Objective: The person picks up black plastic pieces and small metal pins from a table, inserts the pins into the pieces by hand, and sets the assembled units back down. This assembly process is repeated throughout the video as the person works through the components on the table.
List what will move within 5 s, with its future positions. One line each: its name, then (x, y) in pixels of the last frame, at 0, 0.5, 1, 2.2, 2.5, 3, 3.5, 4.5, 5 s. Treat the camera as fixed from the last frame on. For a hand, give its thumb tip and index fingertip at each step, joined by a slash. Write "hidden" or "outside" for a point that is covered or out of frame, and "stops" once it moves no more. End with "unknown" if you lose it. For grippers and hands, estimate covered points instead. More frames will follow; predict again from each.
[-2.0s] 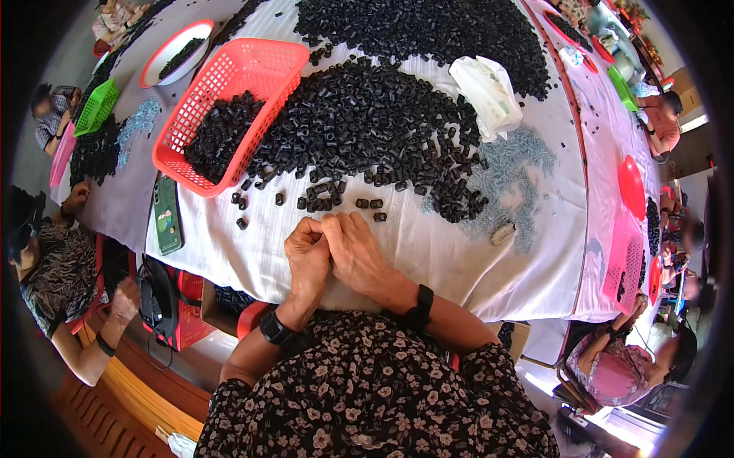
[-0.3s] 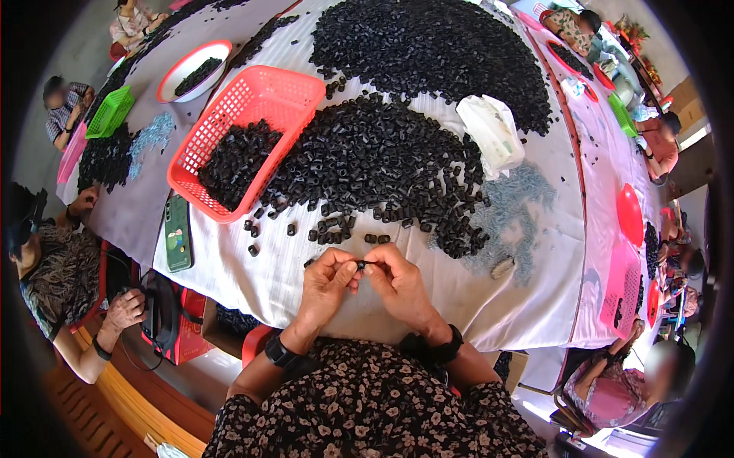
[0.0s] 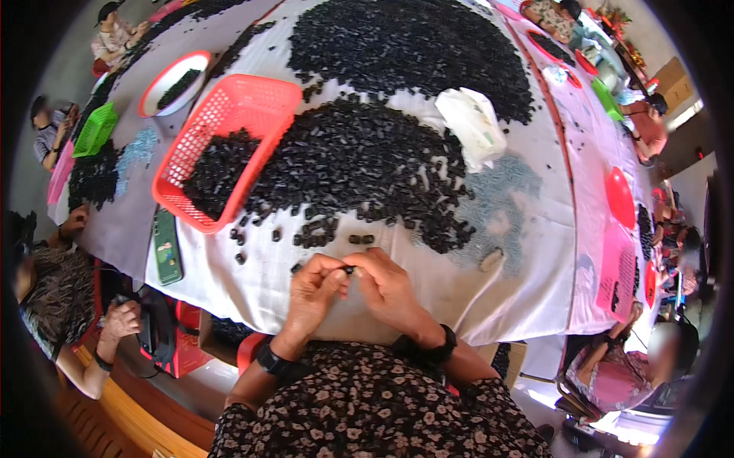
black plastic piece: (349, 270) (356, 270) (355, 273) hidden hidden hidden (313, 246) hidden hidden
left hand: (346, 272)/(348, 269) (348, 271)/(351, 269) (350, 273)/(351, 273) (341, 257)/(339, 268) (342, 263)/(337, 271) (340, 270)/(338, 269) (311, 251)/(315, 240) (271, 229)/(265, 218) (278, 238)/(278, 229)
right hand: (364, 271)/(357, 262) (366, 271)/(365, 261) (365, 281)/(362, 272) (344, 272)/(346, 249) (346, 275)/(347, 252) (342, 279)/(346, 249) (394, 259)/(397, 244) (393, 256)/(394, 250) (396, 250)/(396, 245)

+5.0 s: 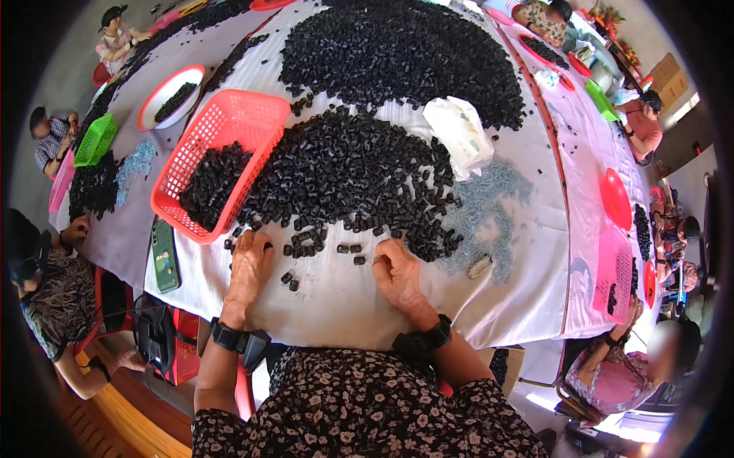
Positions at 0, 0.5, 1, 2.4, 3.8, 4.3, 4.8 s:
black plastic piece: (267, 245) (306, 252) (293, 248) (276, 267) (311, 275) (312, 277) (317, 280)
left hand: (268, 248)/(267, 239) (302, 261)/(302, 250) (292, 258)/(293, 252) (279, 271)/(277, 261) (312, 282)/(312, 274) stops
right hand: (382, 258)/(381, 253) (379, 258)/(385, 257) (562, 195)/(560, 192) (378, 261)/(373, 254) (414, 280)/(409, 275) (384, 255)/(383, 247) (379, 257)/(377, 251)

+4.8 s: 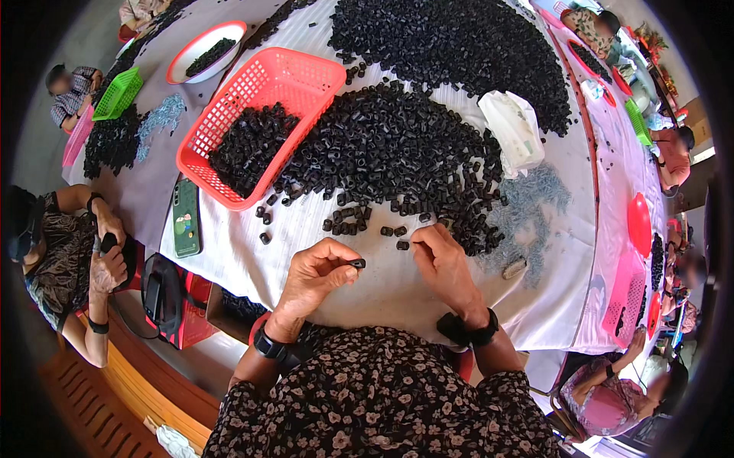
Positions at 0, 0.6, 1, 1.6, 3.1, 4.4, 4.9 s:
black plastic piece: (358, 263) (359, 259) (357, 259) (361, 255) (373, 267) (380, 290) (378, 285)
left hand: (355, 270)/(356, 259) (359, 268)/(355, 256) (361, 267)/(357, 255) (359, 263)/(358, 256) (368, 267)/(370, 261) (377, 288)/(377, 288) (373, 284)/(374, 282)
right hand: (421, 245)/(421, 239) (399, 260)/(397, 253) (396, 261)/(391, 256) (431, 230)/(432, 227) (391, 263)/(392, 260) (390, 294)/(393, 290) (399, 283)/(410, 282)

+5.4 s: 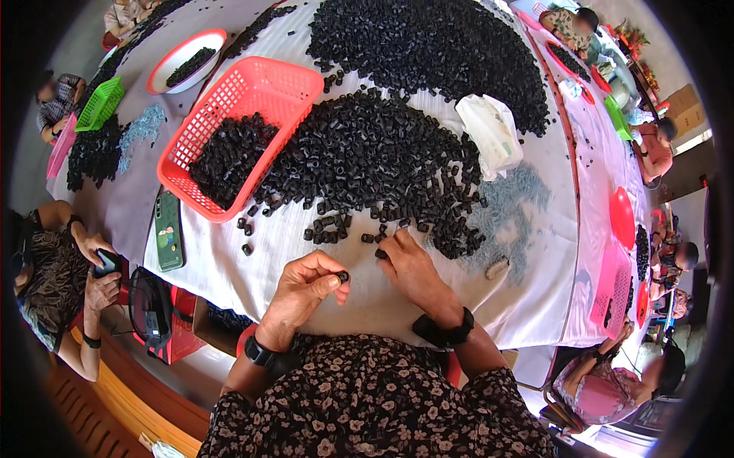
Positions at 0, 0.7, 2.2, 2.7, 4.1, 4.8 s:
black plastic piece: (343, 276) (336, 271) (364, 275) hidden hidden hidden
left hand: (337, 277)/(340, 271) (331, 272)/(334, 267) (360, 277)/(360, 274) (350, 276)/(352, 279) (349, 258)/(350, 261) (349, 265)/(353, 257)
right hand: (386, 260)/(386, 252) (394, 235)/(389, 228) (369, 283)/(369, 274) (354, 283)/(354, 264) (352, 268)/(353, 254) (348, 275)/(351, 259)

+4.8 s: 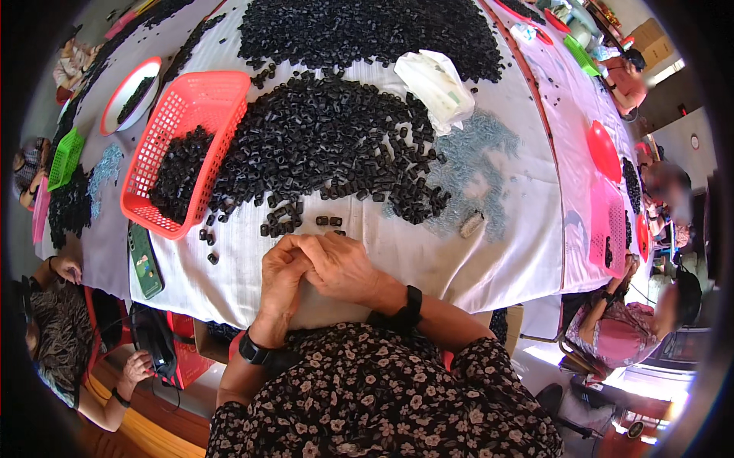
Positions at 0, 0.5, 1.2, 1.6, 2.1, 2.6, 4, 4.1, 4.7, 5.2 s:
bunch of small metal pins: hidden hidden (481, 166) (479, 156) (484, 155) (343, 217) (354, 224) stops
left hand: (310, 252)/(312, 244) (261, 233)/(266, 227) (238, 243)/(241, 238) (209, 247)/(215, 241) (202, 254)/(208, 249) (342, 260)/(343, 243) (250, 255)/(253, 251) (243, 253)/(246, 249) (200, 253)/(196, 243) (225, 248)/(220, 242)
right hand: (310, 263)/(307, 245) (487, 209)/(499, 195) (453, 184)/(459, 162) (467, 172)/(476, 160) (470, 170)/(475, 163) (350, 228)/(350, 214) (391, 213)/(390, 205) (396, 210)/(396, 203) (398, 227)/(398, 222) outside

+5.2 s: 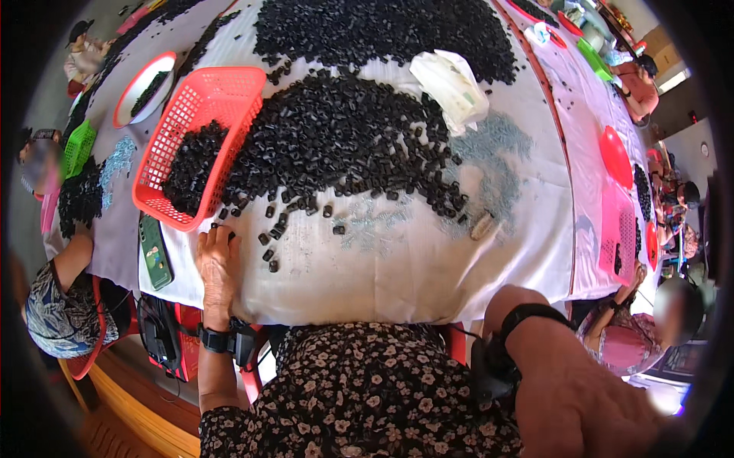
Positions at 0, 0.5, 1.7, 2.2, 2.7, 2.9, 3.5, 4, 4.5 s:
black plastic piece: (231, 236) (251, 239) (328, 260) (330, 253) (349, 262) (339, 265) (328, 277) (290, 267) (297, 267)
left hand: (238, 241)/(232, 234) (250, 239)/(245, 241) (326, 260)/(324, 253) (322, 251)/(326, 243) (346, 264)/(346, 257) (339, 270)/(337, 266) (322, 278)/(322, 271) (281, 267)/(283, 267) (292, 267)/(290, 265)

